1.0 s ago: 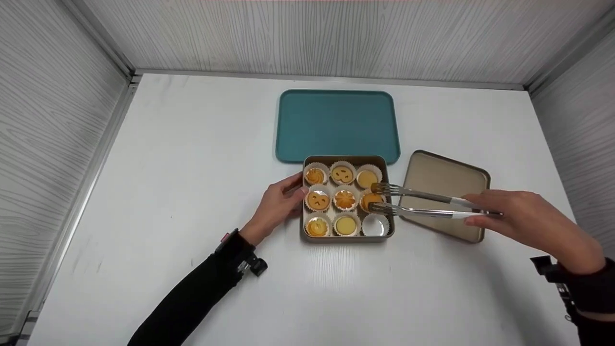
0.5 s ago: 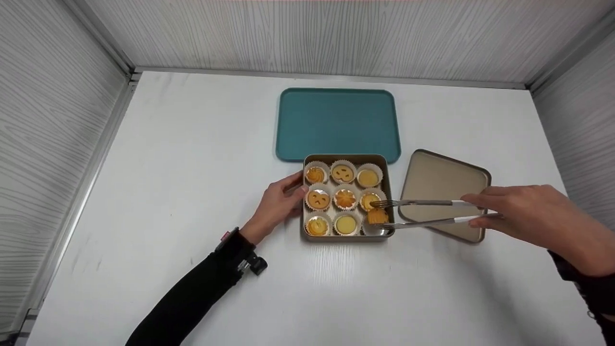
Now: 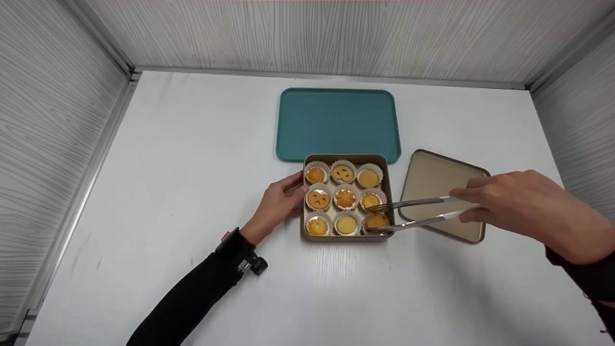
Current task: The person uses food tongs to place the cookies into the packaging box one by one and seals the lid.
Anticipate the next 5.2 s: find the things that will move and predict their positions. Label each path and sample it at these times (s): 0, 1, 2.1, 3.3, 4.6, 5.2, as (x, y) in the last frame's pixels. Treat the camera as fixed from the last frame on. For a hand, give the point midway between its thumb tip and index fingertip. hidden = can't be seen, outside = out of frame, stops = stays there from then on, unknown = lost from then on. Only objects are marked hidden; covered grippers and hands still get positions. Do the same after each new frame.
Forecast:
metal food tongs: (434, 210) (430, 185) (467, 138) stops
right hand: (455, 207) (447, 188) (477, 146) (474, 143) (481, 199) (478, 187)

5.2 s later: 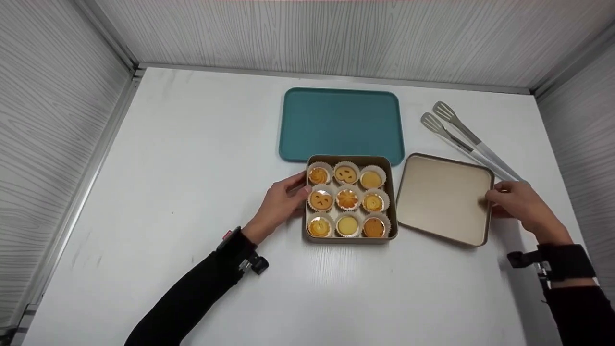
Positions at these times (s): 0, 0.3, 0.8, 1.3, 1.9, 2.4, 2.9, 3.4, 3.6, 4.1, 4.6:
square gold tin lid: (445, 199) (448, 198) (466, 155) (415, 139) (358, 175) (352, 184) (349, 188) (355, 193) stops
left hand: (305, 175) (305, 175) (306, 174) (306, 175) (293, 159) (300, 165) (299, 167) (306, 172) stops
right hand: (482, 191) (483, 182) (499, 158) (453, 150) (399, 172) (388, 182) (392, 184) (390, 179) (389, 184) stops

